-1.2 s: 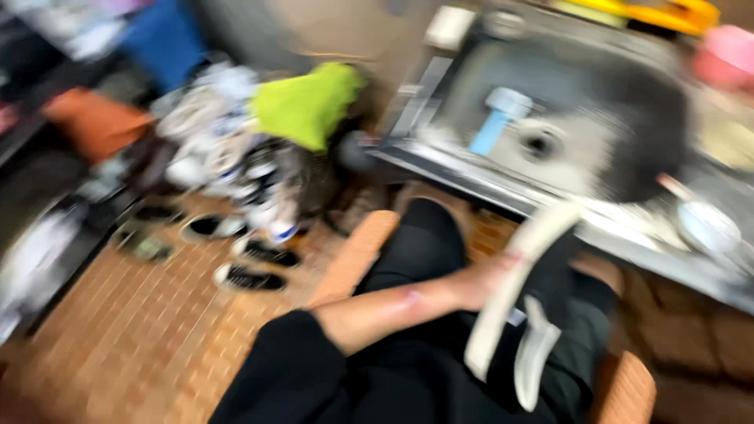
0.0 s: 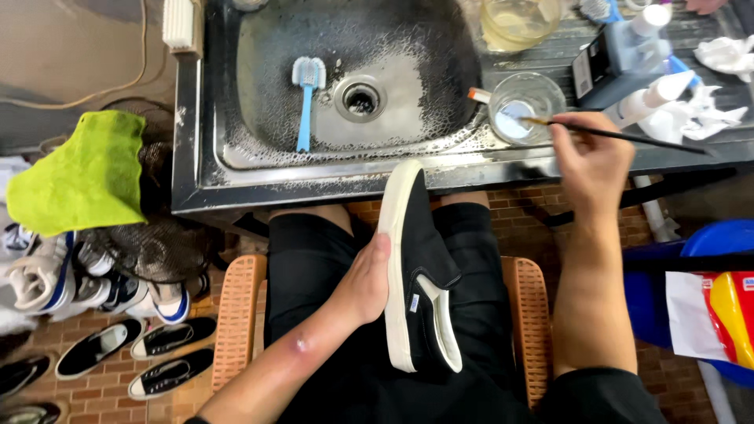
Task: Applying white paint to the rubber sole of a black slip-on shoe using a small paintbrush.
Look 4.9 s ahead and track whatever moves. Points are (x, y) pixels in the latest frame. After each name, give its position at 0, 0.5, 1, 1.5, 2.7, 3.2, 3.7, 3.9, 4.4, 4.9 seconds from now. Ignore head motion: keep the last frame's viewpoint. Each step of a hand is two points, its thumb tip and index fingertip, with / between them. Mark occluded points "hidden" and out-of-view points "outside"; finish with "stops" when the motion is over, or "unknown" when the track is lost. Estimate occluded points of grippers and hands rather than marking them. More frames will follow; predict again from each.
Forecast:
black slip-on shoe with white sole: (419, 269) (410, 267) (405, 265) (407, 265) (408, 265) (411, 264) (411, 264) (412, 264) (425, 266) (439, 268)
thin black paintbrush: (615, 135) (531, 260) (521, 272) (514, 276) (516, 275) (517, 269) (520, 262) (520, 273) (612, 172) (621, 108)
left hand: (380, 234)/(408, 224) (372, 229)/(404, 219) (377, 236)/(399, 214) (373, 233)/(398, 212) (377, 232)/(401, 211) (378, 233)/(402, 212) (379, 233)/(402, 211) (378, 233)/(404, 213) (379, 249)/(413, 236) (371, 240)/(415, 229)
right hand: (559, 123)/(554, 119) (447, 247)/(451, 242) (436, 272)/(437, 271) (431, 268)/(431, 271) (439, 269)/(436, 276) (442, 257)/(437, 260) (447, 253)/(441, 253) (442, 273)/(438, 272) (599, 168)/(597, 166) (564, 118)/(567, 116)

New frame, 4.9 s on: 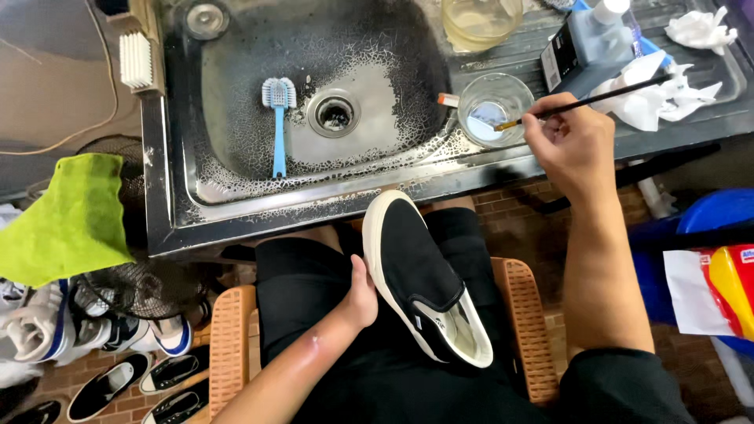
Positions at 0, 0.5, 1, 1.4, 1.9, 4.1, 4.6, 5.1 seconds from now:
black slip-on shoe with white sole: (424, 278) (420, 278) (422, 279) (419, 280) (423, 283) (401, 291) (394, 285) (403, 297)
thin black paintbrush: (584, 101) (586, 151) (481, 260) (478, 259) (481, 263) hidden hidden hidden
left hand: (353, 258)/(398, 240) (366, 236)/(405, 221) (372, 246)/(399, 228) (375, 244)/(403, 223) (369, 246)/(405, 240) (366, 244)/(388, 212) (359, 241)/(383, 205) (365, 233)/(384, 196)
right hand: (530, 116)/(532, 114) (528, 146)/(536, 145) (410, 252)/(411, 251) (411, 252)/(410, 250) (417, 254)/(420, 252) unknown

